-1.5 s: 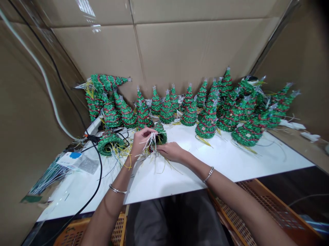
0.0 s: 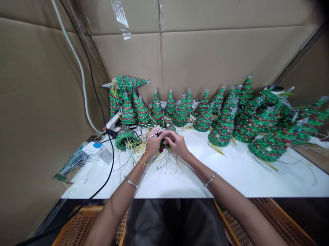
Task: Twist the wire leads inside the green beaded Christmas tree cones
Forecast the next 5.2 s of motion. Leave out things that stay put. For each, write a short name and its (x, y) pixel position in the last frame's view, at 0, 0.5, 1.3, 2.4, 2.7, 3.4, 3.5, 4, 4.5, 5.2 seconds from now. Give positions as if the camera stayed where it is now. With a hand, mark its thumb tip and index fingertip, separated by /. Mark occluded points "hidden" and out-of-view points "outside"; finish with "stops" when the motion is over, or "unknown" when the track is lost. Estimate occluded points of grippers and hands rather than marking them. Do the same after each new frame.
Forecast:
bundle of white wire leads: (158, 130) (168, 135) (171, 128) stops
left hand: (167, 131)/(166, 133) (169, 140)/(167, 134) (169, 133)/(170, 132) stops
right hand: (166, 137)/(163, 134) (172, 137)/(167, 139) (171, 135)/(169, 140) (171, 135)/(169, 141) (171, 135)/(169, 141) (171, 135)/(169, 139) stops

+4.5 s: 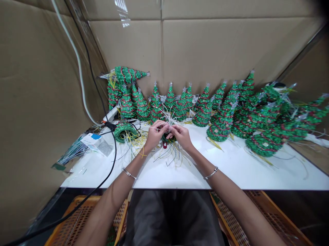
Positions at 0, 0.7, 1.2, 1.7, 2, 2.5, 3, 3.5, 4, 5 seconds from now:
right hand: (170, 128)/(168, 130) (169, 128)/(167, 130) (169, 128)/(168, 130) (169, 128)/(168, 130) (169, 128)/(167, 130) (169, 128)/(166, 130) (168, 128)/(166, 130) (168, 128)/(166, 130) (169, 126)/(168, 130) (166, 131)/(167, 136)

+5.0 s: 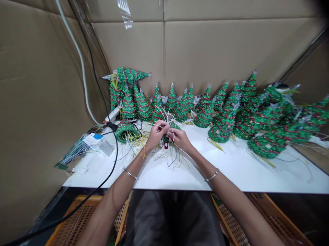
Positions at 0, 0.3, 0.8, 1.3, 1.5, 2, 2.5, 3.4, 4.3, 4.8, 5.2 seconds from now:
left hand: (169, 126)/(168, 127) (168, 126)/(168, 127) (165, 123)/(166, 125) (157, 118)/(157, 117) (153, 115)/(154, 116) (138, 111)/(142, 113) (149, 112)/(160, 114) (164, 112)/(161, 113) (140, 105)/(143, 103) (169, 119)/(166, 121) (150, 102)/(151, 106)

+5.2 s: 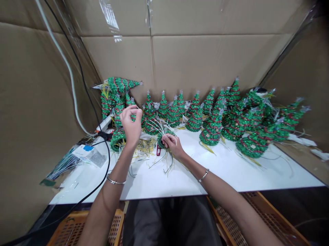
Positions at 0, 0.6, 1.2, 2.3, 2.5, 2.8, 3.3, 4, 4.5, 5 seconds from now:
left hand: (141, 112)/(142, 115) (154, 126)/(153, 128) (168, 127)/(169, 128) (137, 106)/(137, 107) (141, 114)/(136, 114) (169, 120)/(167, 118) (144, 104)/(146, 105) (162, 129)/(162, 131) (143, 120)/(142, 117) (174, 141)/(177, 139)

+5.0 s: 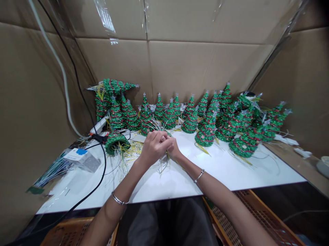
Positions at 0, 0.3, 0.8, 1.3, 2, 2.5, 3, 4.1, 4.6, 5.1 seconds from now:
bundle of white wire leads: (160, 127) (161, 128) (157, 131) (157, 144) (157, 132) (160, 130) (160, 131) (161, 132) stops
left hand: (170, 143)/(173, 141) (166, 140)/(170, 140) (144, 131)/(143, 135) (168, 140)/(169, 140) (148, 115)/(148, 117) (151, 129)/(152, 132) (154, 131)/(156, 131) (158, 134)/(157, 135) (159, 136)/(159, 136) (159, 135)/(160, 135)

